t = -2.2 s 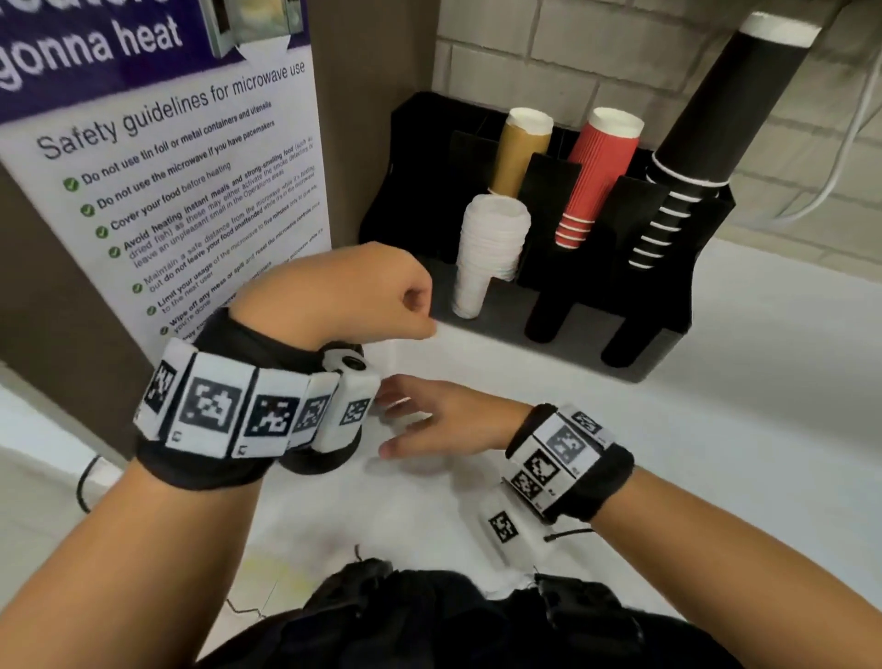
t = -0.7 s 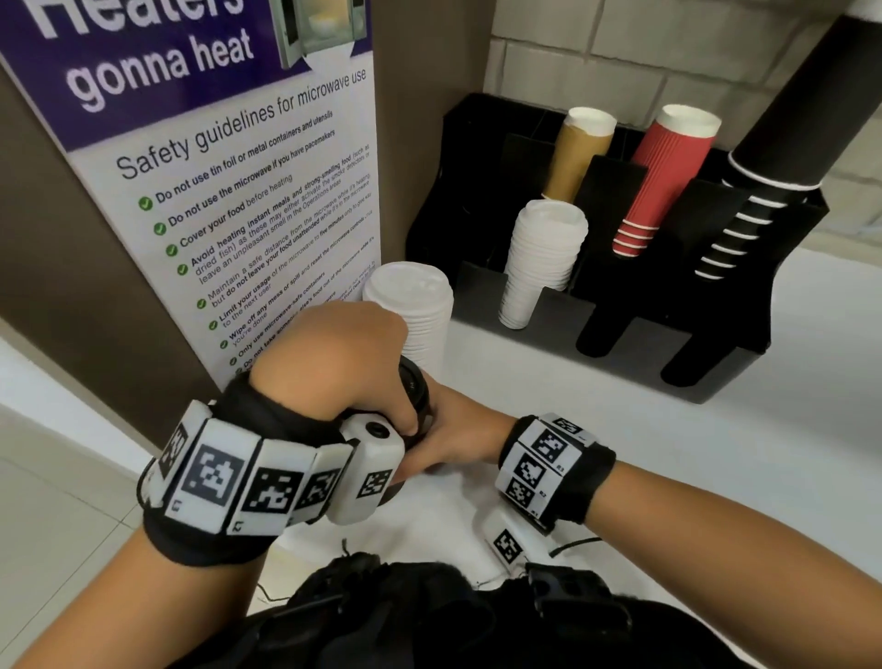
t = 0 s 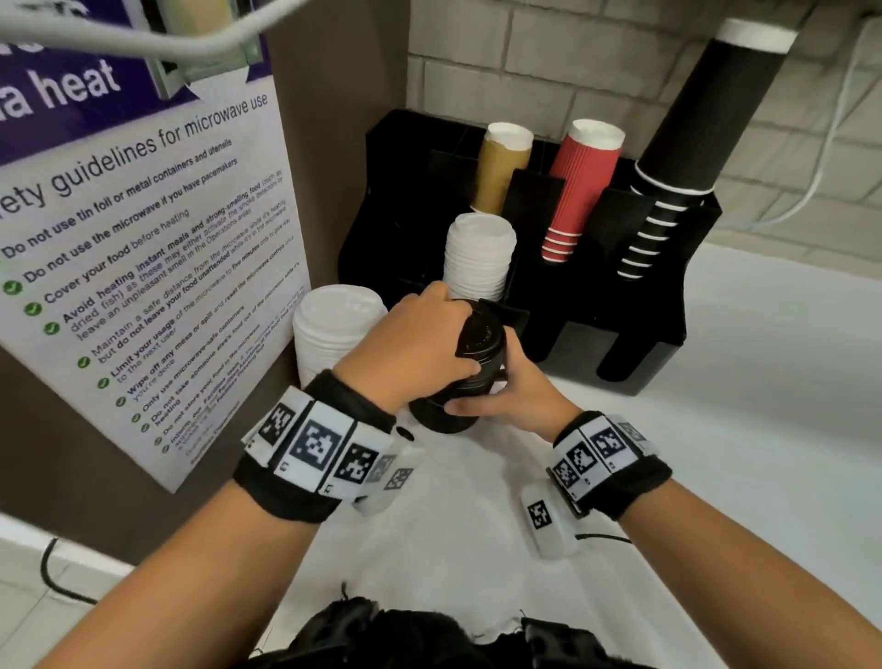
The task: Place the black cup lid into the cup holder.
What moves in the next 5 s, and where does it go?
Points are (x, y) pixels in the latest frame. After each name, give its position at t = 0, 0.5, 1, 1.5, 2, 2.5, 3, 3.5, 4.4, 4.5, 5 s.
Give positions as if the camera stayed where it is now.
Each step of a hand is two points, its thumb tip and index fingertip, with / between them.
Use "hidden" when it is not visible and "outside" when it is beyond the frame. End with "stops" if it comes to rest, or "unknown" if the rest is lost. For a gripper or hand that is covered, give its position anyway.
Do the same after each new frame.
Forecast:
small bunch of black lids: hidden (462, 317) (459, 305) (470, 268) (541, 236) hidden hidden hidden hidden hidden hidden
small bunch of black lids: hidden hidden hidden hidden hidden hidden hidden (454, 327) (503, 308) (505, 308) (533, 290)
left hand: (481, 362)/(476, 311) (432, 287)/(444, 271) (424, 277)/(427, 251) (502, 338)/(442, 213) (480, 308)/(441, 222) (462, 311)/(458, 267) (443, 299)/(439, 258) (434, 294)/(429, 256) (516, 371)/(492, 248) (518, 372)/(495, 246) (512, 344)/(466, 234)
right hand: (450, 411)/(472, 329) (453, 358)/(448, 271) (446, 346)/(429, 281) (470, 299)/(452, 218) (519, 268)/(543, 196) (533, 350)/(532, 297) (482, 294)/(501, 280) (432, 365)/(463, 305) (510, 335)/(511, 254) (514, 336)/(513, 257) (517, 312)/(541, 238)

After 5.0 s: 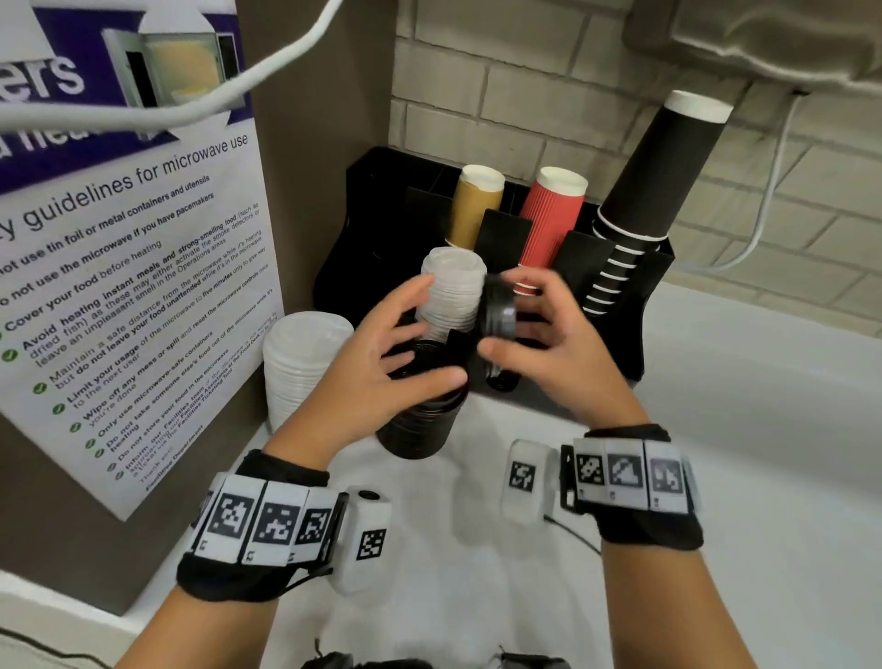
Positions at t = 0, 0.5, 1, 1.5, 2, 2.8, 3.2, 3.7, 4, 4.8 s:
small bunch of black lids: (496, 326) (504, 354) (498, 365) hidden hidden hidden hidden hidden hidden hidden
small bunch of black lids: hidden hidden hidden (422, 366) (420, 367) (451, 352) (486, 376) (507, 391) (513, 400) (510, 401)
left hand: (472, 378)/(434, 272) (399, 327)/(395, 288) (401, 328)/(398, 292) (391, 320)/(389, 284) (389, 323)/(386, 289) (460, 409)/(431, 282) (493, 425)/(476, 315) (506, 440)/(491, 316) (511, 453)/(493, 328) (520, 464)/(494, 331)
right hand: (480, 346)/(505, 277) (508, 371)/(496, 310) (499, 380)/(496, 337) (406, 408)/(409, 322) (405, 406)/(394, 332) (431, 375)/(439, 302) (483, 391)/(477, 311) (499, 406)/(499, 317) (501, 415)/(502, 327) (502, 417)/(500, 336)

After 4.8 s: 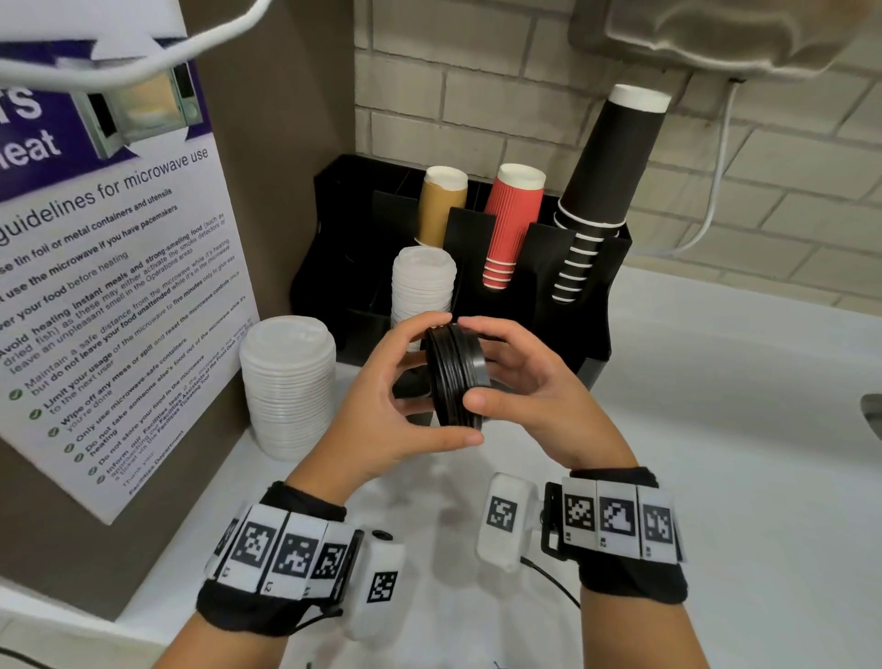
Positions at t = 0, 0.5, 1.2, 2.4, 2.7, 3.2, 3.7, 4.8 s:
small bunch of black lids: (456, 375) (479, 345) (475, 344) (477, 343) (477, 343) hidden hidden hidden
small bunch of black lids: hidden hidden hidden (393, 374) (391, 368) (429, 337) (430, 336) (475, 340)
left hand: (482, 440)/(453, 319) (499, 410)/(466, 294) (403, 337)/(392, 298) (377, 334)/(370, 300) (374, 335)/(367, 301) (449, 393)/(421, 285) (450, 398)/(423, 292) (392, 333)/(386, 298)
right hand: (462, 397)/(459, 323) (463, 387)/(473, 305) (480, 364)/(466, 301) (372, 414)/(398, 359) (373, 403)/(396, 350) (435, 349)/(424, 299) (428, 373)/(432, 302) (475, 365)/(461, 307)

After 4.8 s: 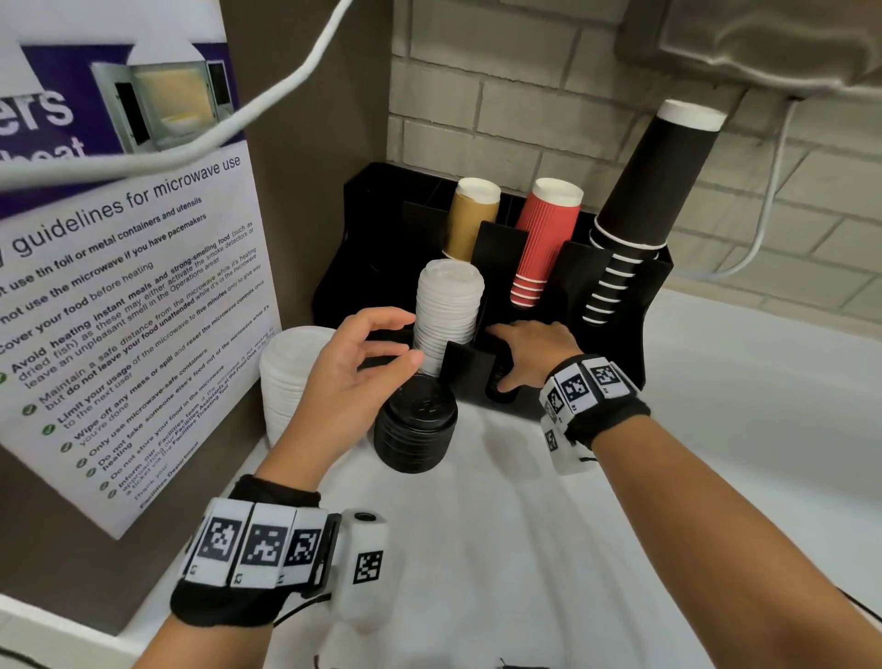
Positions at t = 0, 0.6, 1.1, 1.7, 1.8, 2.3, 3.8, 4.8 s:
small bunch of black lids: hidden (410, 401) (424, 378) (470, 378) (468, 373) (476, 381) (488, 412) (529, 313)
left hand: (419, 355)/(414, 318) (405, 344)/(402, 309) (408, 344)/(398, 309) (477, 432)/(455, 330) (482, 432)/(454, 328) (479, 439)/(461, 318) (490, 461)/(470, 342) (458, 390)/(427, 302)
right hand: (498, 385)/(487, 323) (388, 446)/(398, 356) (403, 410)/(419, 343) (462, 403)/(467, 332) (462, 400)/(471, 333) (463, 408)/(471, 336) (475, 422)/(482, 341) (502, 331)/(535, 268)

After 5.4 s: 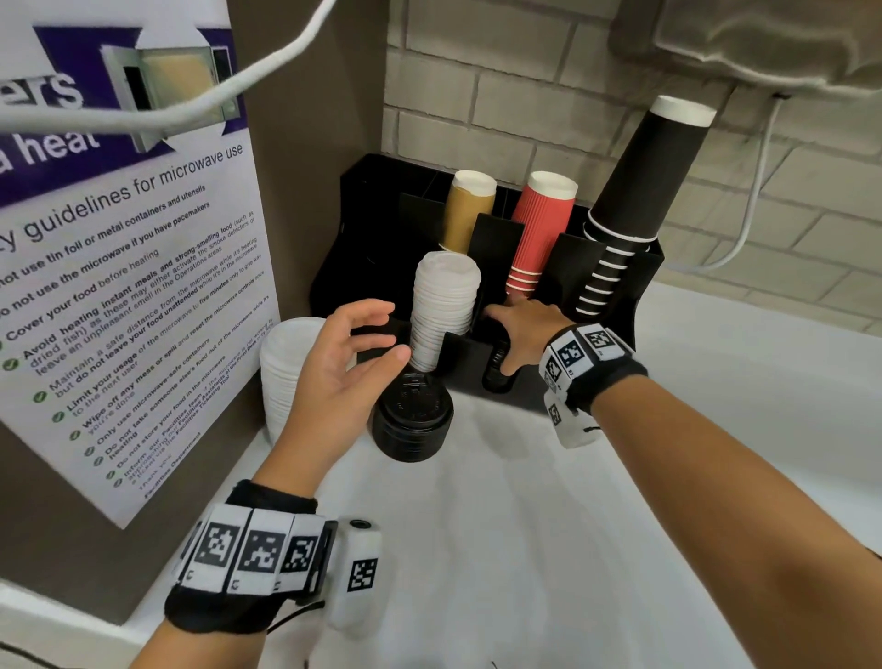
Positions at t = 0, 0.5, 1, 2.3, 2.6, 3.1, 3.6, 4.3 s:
small bunch of black lids: hidden hidden (404, 400) (467, 371) (480, 349) (508, 315) (507, 329) (512, 325)
left hand: (403, 353)/(392, 308) (398, 354)/(390, 315) (393, 351)/(388, 315) (474, 436)/(458, 324) (466, 420)/(441, 311) (433, 369)/(421, 320) (426, 362)/(422, 322) (417, 351)/(407, 317)
right hand: (504, 374)/(486, 311) (499, 362)/(493, 325) (390, 442)/(396, 364) (451, 411)/(461, 334) (457, 376)/(480, 312) (504, 347)/(495, 295) (501, 370)/(493, 312) (392, 452)/(387, 372)

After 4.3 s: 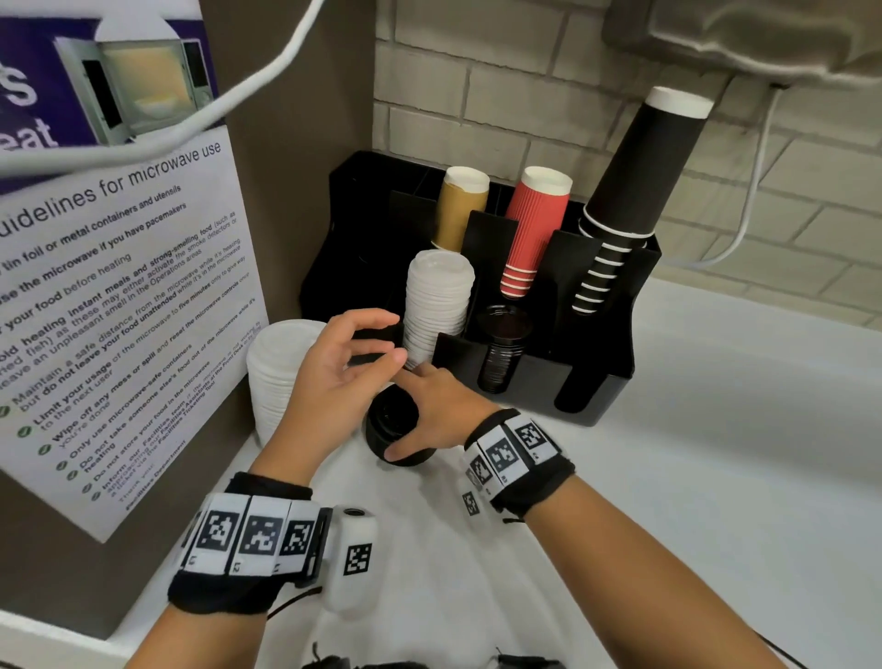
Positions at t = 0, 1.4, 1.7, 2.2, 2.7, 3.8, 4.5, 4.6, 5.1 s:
small bunch of black lids: (397, 412) (447, 353) (510, 305) (500, 327) (501, 330) (515, 323) (515, 323) (515, 323) hidden
small bunch of black lids: hidden hidden hidden hidden hidden (450, 380) (451, 389) (458, 377) (508, 299)
left hand: (407, 354)/(396, 319) (444, 408)/(416, 308) (404, 377)/(383, 310) (405, 377)/(392, 324) (411, 372)/(401, 324) (460, 443)/(442, 327) (469, 454)/(446, 331) (465, 441)/(431, 324) (403, 383)/(396, 341)
right hand: (385, 456)/(380, 373) (432, 378)/(451, 308) (502, 337)/(502, 283) (503, 358)/(488, 301) (499, 354)/(494, 305) (431, 413)/(436, 333) (436, 429)/(448, 344) (443, 416)/(465, 332) (506, 329)/(497, 282)

